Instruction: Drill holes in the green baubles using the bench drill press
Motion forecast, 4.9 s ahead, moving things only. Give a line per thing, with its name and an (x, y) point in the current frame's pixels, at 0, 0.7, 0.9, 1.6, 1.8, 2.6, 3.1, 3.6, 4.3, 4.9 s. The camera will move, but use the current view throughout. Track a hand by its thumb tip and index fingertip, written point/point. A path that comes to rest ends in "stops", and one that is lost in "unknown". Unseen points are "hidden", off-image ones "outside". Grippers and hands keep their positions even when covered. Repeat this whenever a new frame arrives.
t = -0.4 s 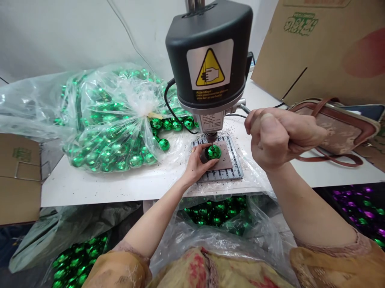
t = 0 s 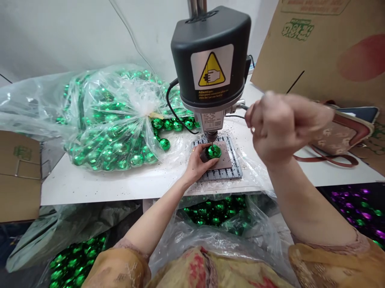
shiny green bauble: (164, 145) (164, 143) (164, 143) (206, 149) (210, 150) (217, 150) (216, 150) (217, 150) hidden hidden
left hand: (218, 158)/(211, 146) (178, 152)/(180, 146) (170, 147)/(172, 141) (203, 148)/(199, 142) (208, 151)/(203, 143) (219, 157)/(210, 145) (219, 157)/(212, 145) (220, 156)/(211, 144) (183, 139)/(182, 136) (181, 135)/(179, 135)
right hand: (263, 94)/(268, 133) (274, 35)/(278, 87) (274, 37)/(275, 90) (271, 29)/(272, 95) (271, 32)/(274, 93) (273, 65)/(270, 117) (264, 107)/(276, 138) (263, 84)/(267, 128) (271, 41)/(271, 95) (270, 44)/(270, 97)

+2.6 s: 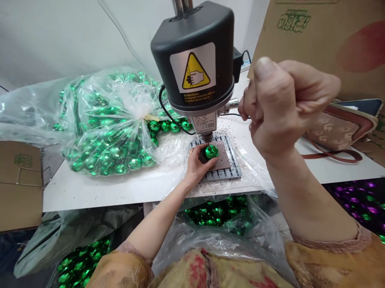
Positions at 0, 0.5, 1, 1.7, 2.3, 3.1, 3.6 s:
shiny green bauble: hidden hidden hidden hidden (180, 142) (207, 149) (211, 153)
left hand: (217, 158)/(207, 145) (217, 157)/(209, 145) (218, 157)/(208, 145) (180, 140)/(179, 137) (178, 137)/(175, 136) (210, 154)/(202, 143) (215, 160)/(208, 146)
right hand: (260, 62)/(262, 118) (253, 109)/(270, 139) (251, 83)/(259, 129) (256, 35)/(261, 95) (256, 39)/(260, 97) (258, 38)/(265, 98) unknown

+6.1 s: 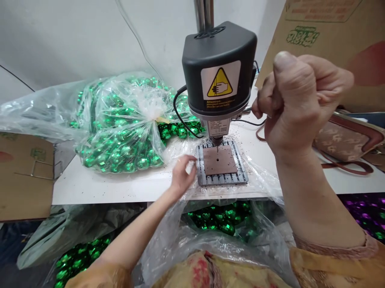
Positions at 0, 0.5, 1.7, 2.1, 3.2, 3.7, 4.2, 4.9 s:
shiny green bauble: hidden (190, 129) (219, 156) (219, 156) (219, 155) hidden hidden hidden
shiny green bauble: hidden hidden (199, 132) (199, 132) (199, 132) (199, 132) (207, 141) (217, 152)
left hand: (195, 164)/(198, 161) (195, 132)/(190, 126) (225, 162)/(217, 149) (226, 162)/(216, 149) (225, 161)/(216, 149) (211, 180)/(211, 172) unknown
right hand: (278, 55)/(274, 104) (277, 57)/(279, 109) (296, 50)/(280, 105) (279, 93)/(280, 133) unknown

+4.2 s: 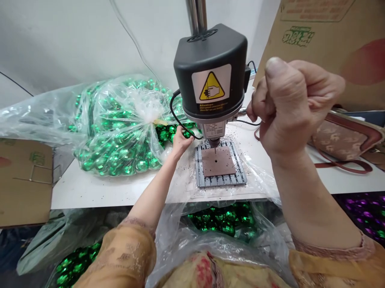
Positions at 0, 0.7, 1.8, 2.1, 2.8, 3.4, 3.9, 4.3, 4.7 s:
shiny green bauble: (203, 144) (213, 154) (218, 157) (218, 157) (217, 168) hidden hidden hidden hidden
shiny green bauble: (176, 139) (176, 139) (176, 139) (176, 139) (176, 139) (175, 141) (180, 141) (211, 155) (215, 157)
right hand: (269, 60)/(271, 111) (273, 57)/(273, 110) (263, 119)/(272, 146) (259, 128)/(273, 150) (269, 62)/(271, 113) (270, 67)/(270, 116) (271, 73)/(270, 118) (274, 71)/(272, 117) (277, 70)/(273, 117)

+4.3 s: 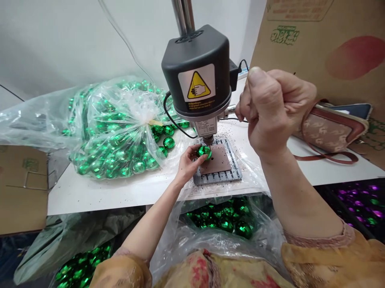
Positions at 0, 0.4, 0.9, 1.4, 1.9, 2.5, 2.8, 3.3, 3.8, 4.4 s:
shiny green bauble: (169, 143) (169, 143) (169, 143) (169, 143) (169, 143) (169, 143) (170, 141) (203, 151) (213, 152) (213, 151)
left hand: (208, 154)/(202, 147) (214, 159)/(208, 147) (217, 161)/(209, 148) (217, 161)/(209, 148) (218, 160)/(209, 148) (201, 167)/(200, 161) (177, 141)/(172, 134) (206, 155)/(197, 149) (218, 160)/(209, 149) (218, 160)/(209, 149)
right hand: (253, 70)/(257, 112) (254, 68)/(258, 113) (250, 101)/(262, 134) (248, 121)/(262, 142) (248, 96)/(254, 132) (247, 53)/(256, 100) (246, 52)/(254, 102) (249, 57)/(255, 104) (248, 56)/(258, 105) (251, 108)/(266, 137)

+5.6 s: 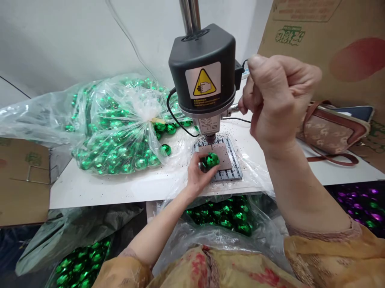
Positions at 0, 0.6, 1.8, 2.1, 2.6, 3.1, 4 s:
shiny green bauble: (165, 150) (164, 148) (212, 149) (213, 149) stops
left hand: (221, 168)/(211, 157) (177, 146)/(171, 143) (214, 156)/(207, 145) (215, 159)/(208, 146) (218, 160)/(209, 149) stops
right hand: (248, 55)/(258, 103) (252, 55)/(259, 103) (267, 58)/(261, 102) (254, 62)/(263, 106) (254, 63)/(267, 105) (273, 99)/(263, 133) (250, 97)/(256, 131)

